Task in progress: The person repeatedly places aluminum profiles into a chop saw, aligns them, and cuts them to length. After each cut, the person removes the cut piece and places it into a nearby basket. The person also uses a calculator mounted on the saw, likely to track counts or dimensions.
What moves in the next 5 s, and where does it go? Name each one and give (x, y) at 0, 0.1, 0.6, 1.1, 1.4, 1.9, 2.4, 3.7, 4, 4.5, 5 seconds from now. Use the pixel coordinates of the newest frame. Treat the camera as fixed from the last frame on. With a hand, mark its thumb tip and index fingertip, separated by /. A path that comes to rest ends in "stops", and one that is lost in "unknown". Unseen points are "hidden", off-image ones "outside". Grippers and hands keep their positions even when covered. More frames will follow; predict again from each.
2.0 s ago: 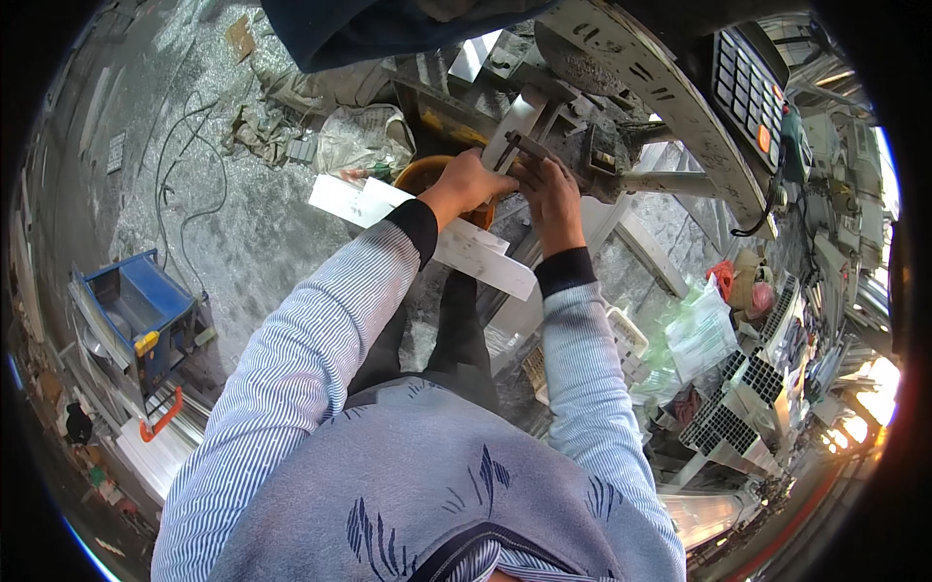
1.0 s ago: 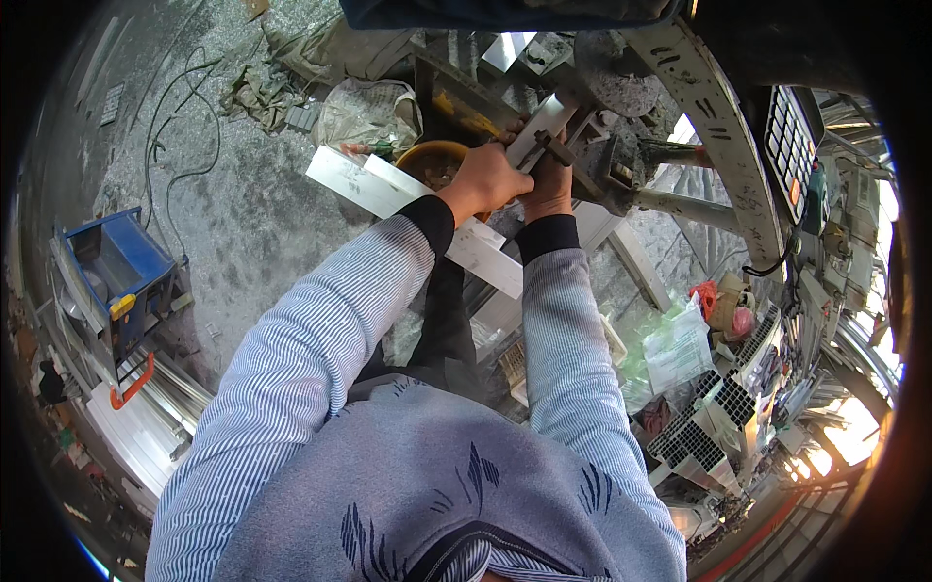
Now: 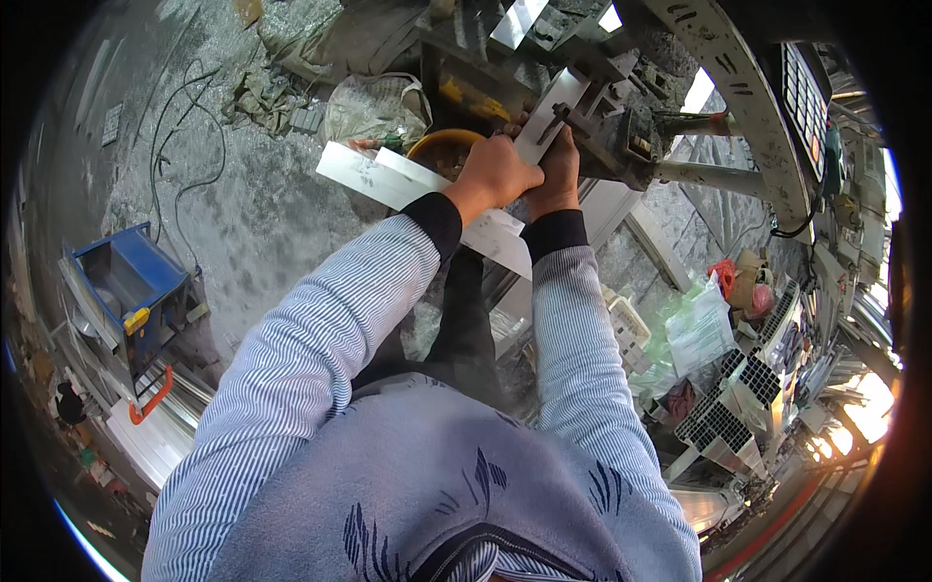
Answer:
aluminum profile with square holes: (542, 128) (543, 125) (518, 162) (529, 152) (528, 151) (526, 150) (528, 150) (530, 154) (530, 154) (535, 153) (529, 163)
left hand: (534, 173)/(516, 167) (536, 173)/(517, 168) (483, 246)/(473, 225) (498, 234)/(480, 221) (499, 231)/(482, 218) (499, 232)/(485, 220) (498, 232)/(486, 217) (511, 227)/(498, 208) (512, 227)/(499, 207) (516, 226)/(503, 209) (511, 239)/(495, 215)
right hand: (562, 119)/(527, 108) (562, 117)/(527, 107) (525, 183)/(482, 179) (538, 167)/(492, 160) (539, 165)/(496, 156) (630, 175)/(647, 156) (628, 175)/(646, 148) (530, 122)/(524, 121) (531, 121)/(526, 121) (532, 118)/(527, 121) (525, 129)/(523, 137)

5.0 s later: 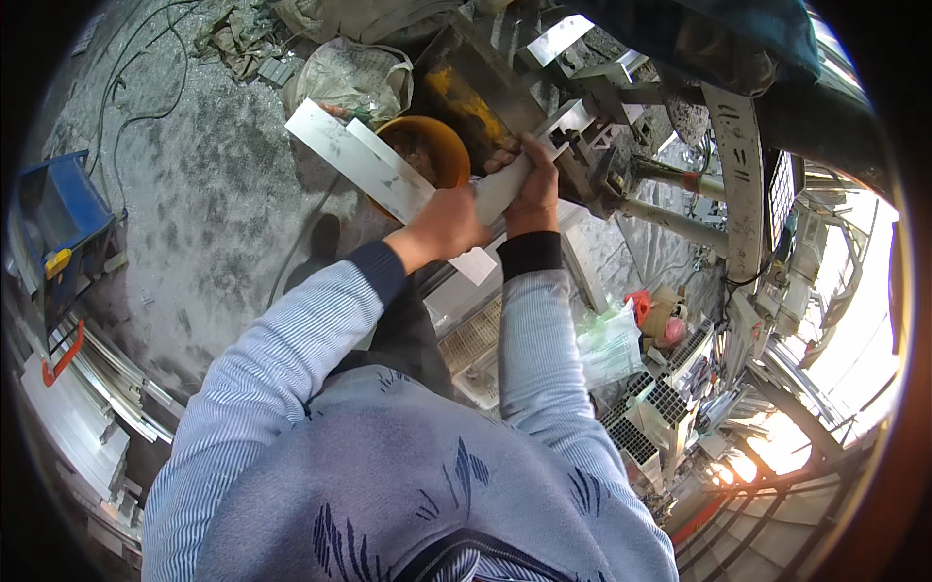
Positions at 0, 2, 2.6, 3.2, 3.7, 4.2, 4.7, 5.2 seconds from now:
aluminum profile with square holes: (515, 172) (476, 183) (481, 178) (489, 182) (488, 178) (500, 169) (511, 155) (512, 156)
left hand: (480, 239)/(466, 212) (404, 279)/(384, 246) (398, 281)/(383, 258) (401, 295)/(383, 270) (400, 286)/(383, 260) (447, 254)/(428, 229) (473, 221)/(454, 196) (482, 227)/(463, 213)
right hand: (523, 140)/(517, 146) (502, 177)/(524, 154) (511, 166)/(517, 142) (524, 165)/(525, 148) (521, 168)/(530, 157) (517, 195)/(532, 181) (541, 217)/(550, 205) (602, 200)/(615, 188)

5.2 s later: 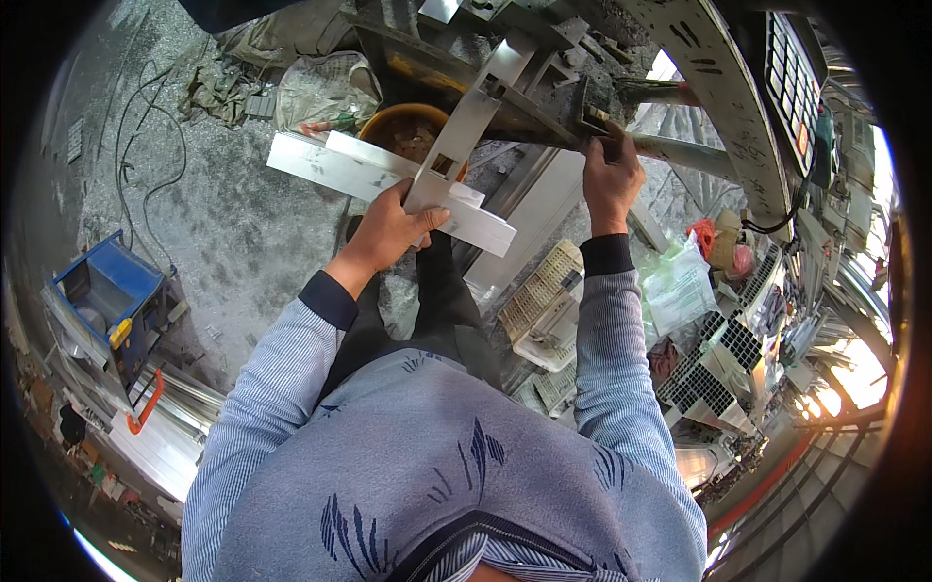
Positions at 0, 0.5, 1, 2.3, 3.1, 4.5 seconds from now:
aluminum profile with square holes: (465, 127) (462, 129) (458, 130) (457, 142) (462, 145) (523, 298)
left hand: (447, 213)/(436, 201) (451, 209)/(438, 199) (455, 208)/(446, 197) (467, 205)/(460, 185) (468, 193)/(455, 170) (389, 296)/(384, 268)
right hand: (595, 141)/(608, 123) (588, 141)/(606, 114) (583, 146)/(607, 114) (485, 113)/(475, 99) (484, 86)/(478, 98) (426, 288)/(439, 262)

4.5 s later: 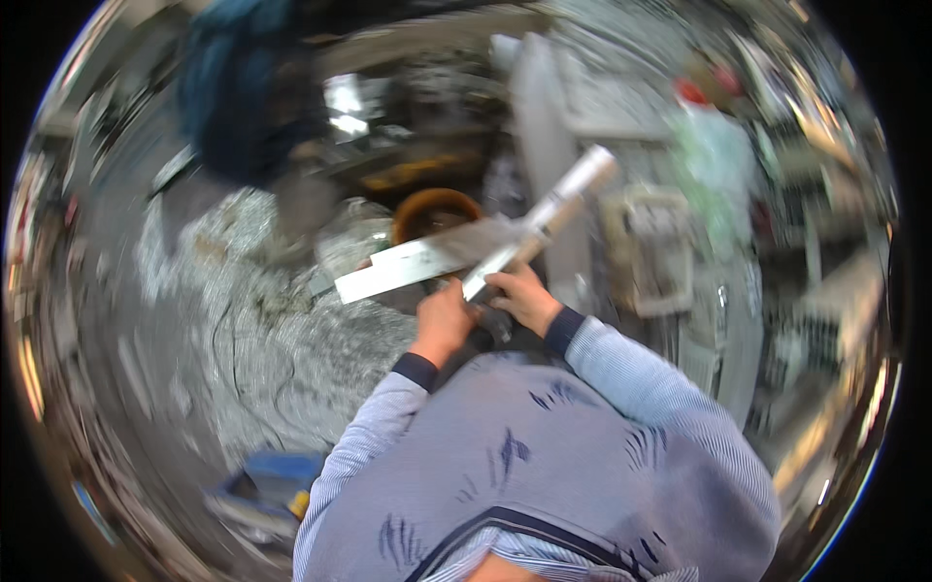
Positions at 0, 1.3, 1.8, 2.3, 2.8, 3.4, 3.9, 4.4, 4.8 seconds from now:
aluminum profile with square holes: (539, 224) (673, 214) (669, 214) (667, 214) (664, 217) (664, 217) (664, 217) hidden hidden
plain aluminum profile: (430, 242) (430, 242) (430, 242) (430, 242) (430, 242) (436, 245) (482, 202) (494, 250) (455, 231)
left hand: (479, 312)/(460, 296) (382, 449)/(377, 441) (378, 454)/(376, 447) (382, 451)/(382, 444) (397, 448)/(400, 440) (416, 456)/(413, 446) (427, 362)/(420, 343) (420, 331)/(409, 308) (454, 337)/(433, 325)
right hand: (494, 283)/(492, 264) (650, 217)/(647, 225) (647, 213)/(647, 223) (646, 214)/(645, 225) (584, 218)/(587, 217) (484, 230)/(484, 227) (540, 177)/(534, 187) (556, 171)/(549, 176) (460, 197)/(465, 187)

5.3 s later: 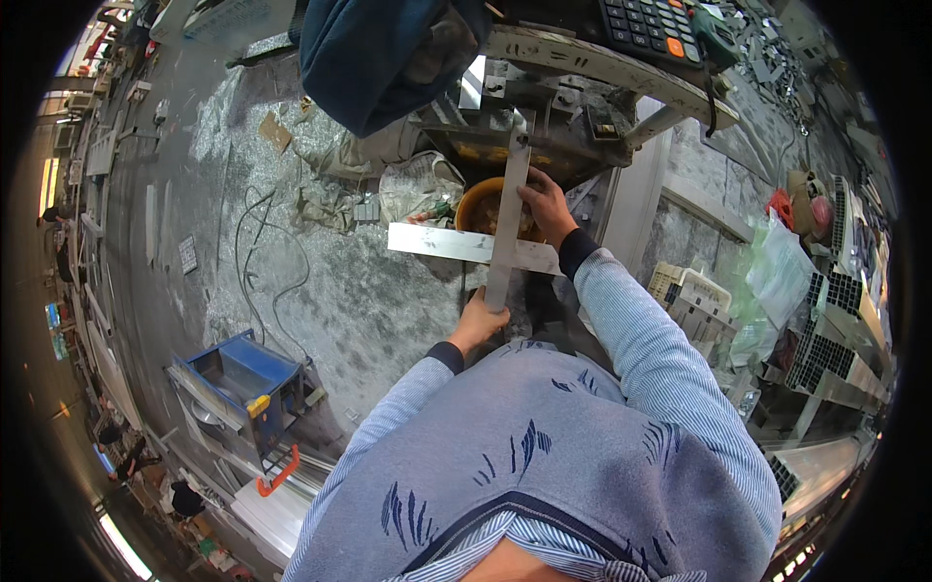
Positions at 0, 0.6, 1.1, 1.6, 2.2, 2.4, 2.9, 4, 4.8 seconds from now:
plain aluminum profile: (508, 215) (512, 213) (510, 210) (522, 157) (522, 144) (521, 149) (520, 152) (526, 153) (543, 121)
left hand: (507, 312)/(497, 298) (510, 311)/(497, 298) (508, 308)/(496, 293) (527, 212)/(520, 210) (534, 181)/(524, 177) (530, 196)/(513, 185) (532, 200)/(511, 187) (542, 199)/(519, 181) (565, 156)/(557, 162)
right hand: (519, 187)/(521, 169) (521, 180)/(519, 168) (522, 179)/(519, 163) (573, 214)/(573, 197) (572, 227)/(568, 217) (589, 197)/(585, 186) (612, 158)/(615, 135) (553, 171)/(553, 167) (548, 136)/(544, 147)

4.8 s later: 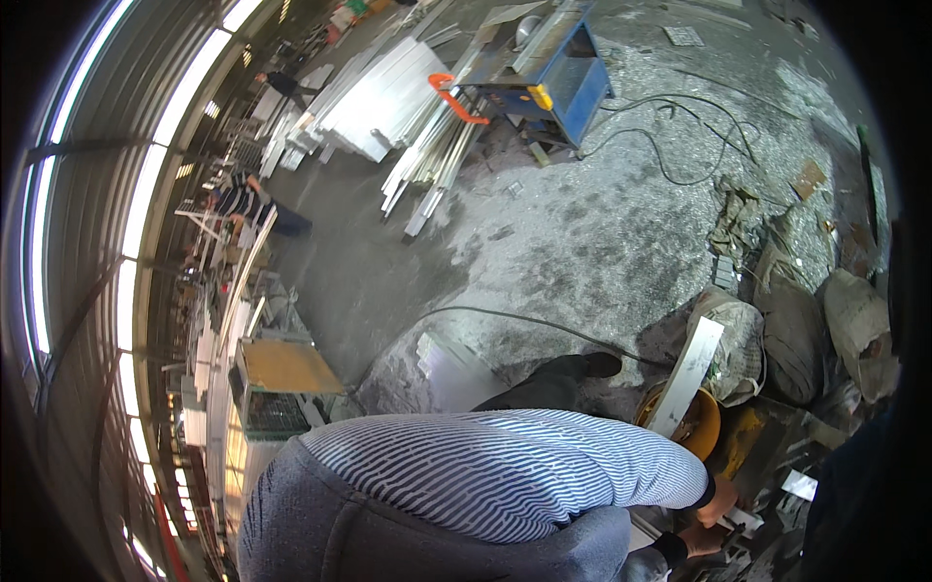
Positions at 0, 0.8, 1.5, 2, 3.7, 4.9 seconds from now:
plain aluminum profile: (741, 519) (744, 523) (731, 524) (725, 509) (712, 495) (712, 500)
left hand: (706, 524)/(705, 514) (707, 526)/(710, 515) (695, 517)/(697, 510) (693, 509)/(700, 493) (663, 487)/(679, 470) (661, 490)/(674, 472)
right hand: (727, 509)/(721, 501) (739, 510)/(738, 497) (724, 531)/(729, 513) (720, 523)/(728, 503) (690, 536)/(694, 529) (691, 528)/(706, 544)

